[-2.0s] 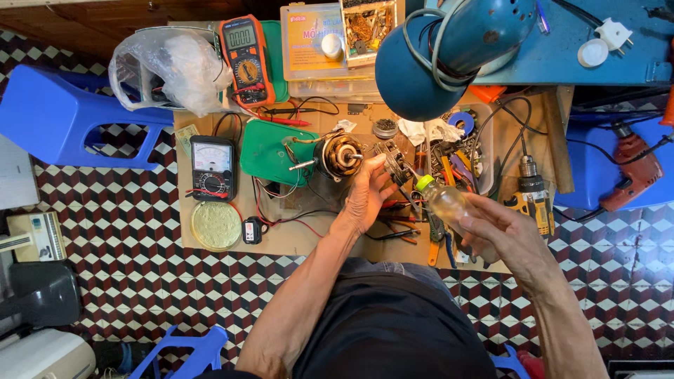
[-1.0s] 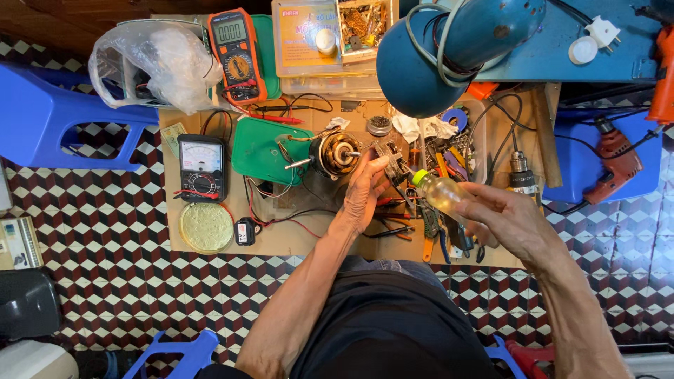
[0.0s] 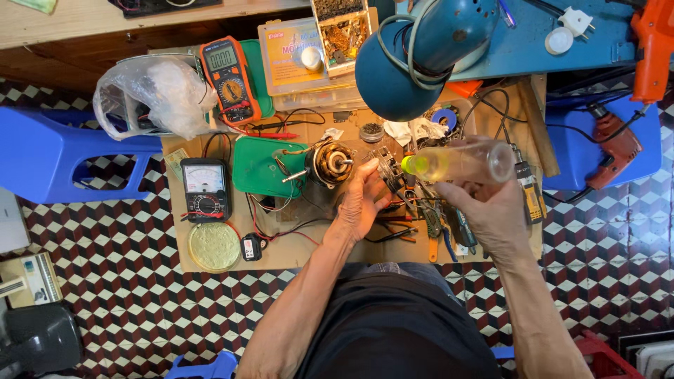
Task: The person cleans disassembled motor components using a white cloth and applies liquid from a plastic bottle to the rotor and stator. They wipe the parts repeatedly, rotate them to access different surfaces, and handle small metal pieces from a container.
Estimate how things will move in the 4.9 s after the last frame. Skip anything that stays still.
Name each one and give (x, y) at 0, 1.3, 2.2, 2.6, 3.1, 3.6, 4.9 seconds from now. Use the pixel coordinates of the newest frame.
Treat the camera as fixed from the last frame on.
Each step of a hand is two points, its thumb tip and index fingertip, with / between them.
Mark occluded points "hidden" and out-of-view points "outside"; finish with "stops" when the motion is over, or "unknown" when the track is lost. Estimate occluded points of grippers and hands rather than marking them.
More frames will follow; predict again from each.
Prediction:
clear plastic bottle with green cap: (461, 164) (457, 162) (457, 162) (463, 163) (478, 164) (477, 166) (487, 170)
right hand: (438, 190)/(461, 144) (420, 176)/(434, 169) (419, 177)/(438, 168) (425, 176)/(438, 170) (454, 167)/(460, 160) (457, 168)/(460, 162) (487, 168)/(482, 160)

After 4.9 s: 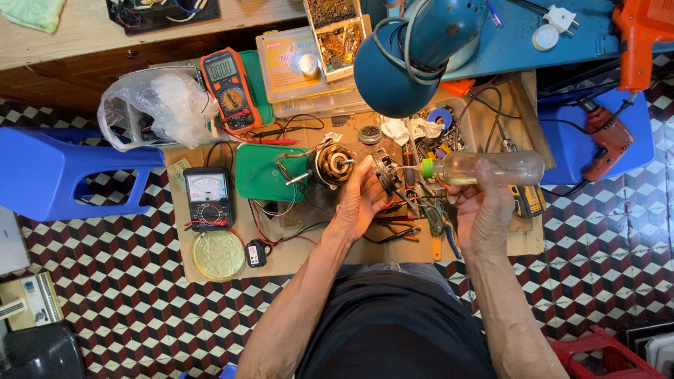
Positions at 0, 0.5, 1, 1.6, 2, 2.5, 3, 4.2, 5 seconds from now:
clear plastic bottle with green cap: (483, 168) (474, 166) (471, 167) (469, 167) (471, 168) (492, 173) (485, 182) (452, 160) (453, 159)
round metal motor end cap: (385, 171) (386, 172) (387, 172) (387, 171) (388, 171) (393, 169) (395, 160) (385, 149) (384, 149)
left hand: (365, 163)/(382, 161) (369, 162)/(382, 164) (369, 163)/(382, 162) (370, 163)/(379, 162) (371, 163)/(382, 162) (373, 160)/(384, 158) (375, 148)/(392, 154) (360, 146)/(388, 156) (360, 146)/(388, 159)
right hand: (483, 166)/(477, 159) (461, 168)/(462, 161) (450, 170)/(461, 158) (443, 172)/(449, 169) (453, 170)/(460, 160) (485, 172)/(481, 164) (480, 183)/(478, 166) (437, 158)/(449, 145) (439, 157)/(446, 147)

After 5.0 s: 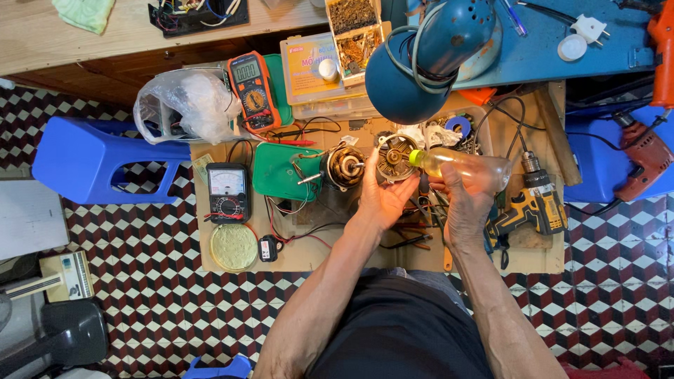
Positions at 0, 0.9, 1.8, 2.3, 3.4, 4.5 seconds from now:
right hand: (447, 167)/(457, 157) (443, 174)/(457, 158) (436, 171)/(456, 156) (437, 173)/(456, 158) (439, 170)/(458, 154) (425, 173)/(447, 157)

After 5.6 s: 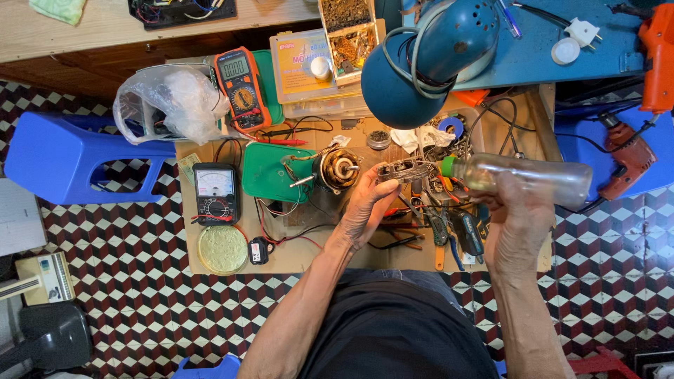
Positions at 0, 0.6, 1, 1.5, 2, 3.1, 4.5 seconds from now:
clear plastic bottle with green cap: (516, 177) (474, 171) (474, 172) (484, 174) (536, 193) (528, 210) (510, 196)
round metal motor end cap: (405, 171) (400, 172) (400, 171) (399, 170) (403, 174) (396, 158) (402, 153)
left hand: (391, 183)/(389, 164) (392, 187)/(385, 164) (392, 187)/(385, 164) (390, 184)/(387, 164) (388, 188)/(389, 167) (390, 145)/(379, 145) (411, 149)/(391, 140)
right hand: (504, 180)/(509, 163) (444, 178)/(458, 164) (441, 181)/(455, 172) (457, 178)/(468, 165) (561, 192)/(530, 181) (557, 207)/(523, 198) (536, 189)/(500, 190)

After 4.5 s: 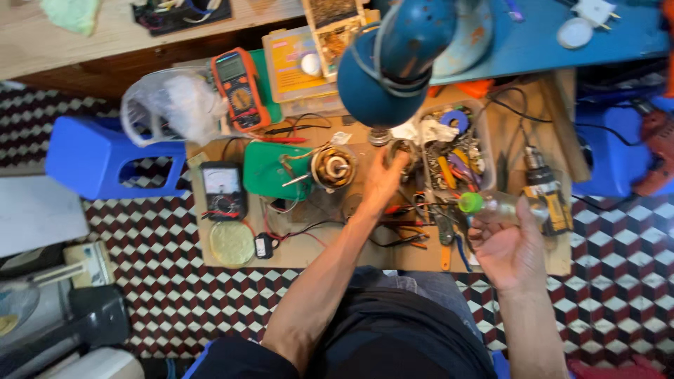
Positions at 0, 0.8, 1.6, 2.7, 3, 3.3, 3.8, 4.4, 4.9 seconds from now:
clear plastic bottle with green cap: (501, 207) (403, 218) (305, 227) (298, 225) stops
round metal motor end cap: (400, 156) (386, 175) stops
motor rotor with steel shaft: (336, 166) (336, 166) (336, 166) (336, 166) (341, 173) (339, 174) (360, 170) (332, 216) (241, 243)
left hand: (404, 154)/(388, 142) (332, 250)/(335, 230) (293, 255)/(288, 216) (287, 241)/(273, 217) (271, 210)/(261, 193) (280, 194)/(279, 188) (280, 194)/(280, 189) (278, 246)/(298, 229) (210, 258)/(224, 244)
right hand: (527, 202)/(493, 200) (412, 220)/(396, 208) (316, 238)/(300, 228) (317, 194)/(333, 183) (320, 189)/(332, 186) (319, 189)/(330, 190) (351, 186)/(363, 198) (331, 250)/(320, 254) (318, 228)/(301, 246)

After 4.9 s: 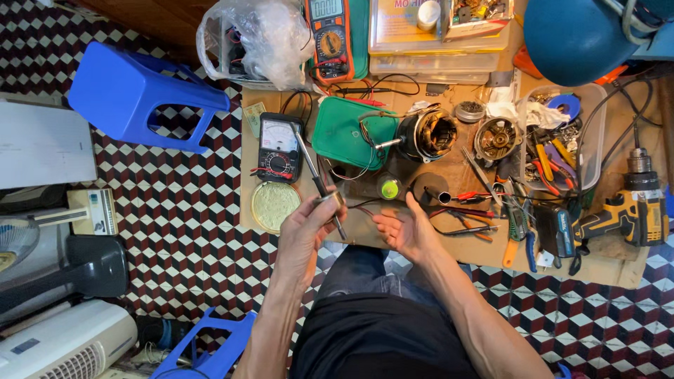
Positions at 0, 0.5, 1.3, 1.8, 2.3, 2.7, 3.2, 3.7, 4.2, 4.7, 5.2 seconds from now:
motor rotor with steel shaft: (330, 197) (424, 209) (518, 183) (500, 190) (492, 197) (501, 185) (534, 176) (550, 178) (559, 185) (547, 186) (539, 184)
crumpled white cloth: (502, 104) (502, 104) (502, 104) hidden hidden hidden (559, 148) (581, 159) (592, 169) (588, 180) (583, 183)
left hand: (329, 203)/(336, 191) (437, 225)/(427, 202) (545, 188)/(511, 176) (524, 186)/(495, 180) (512, 192)/(486, 191) (519, 182)/(494, 178) (524, 165)/(546, 173) (535, 164)/(560, 179) (549, 165)/(578, 180) (570, 197)/(547, 173) (517, 177)/(542, 186)
right hand: (409, 194)/(380, 213) (507, 235)/(483, 240) (575, 147)/(555, 138) (572, 122)/(563, 118) (497, 102)/(495, 93) (534, 116)/(536, 103) (558, 144)/(544, 137) (579, 142)/(548, 144) (598, 156)/(561, 155) (589, 151)/(559, 153) (593, 158)/(548, 154)

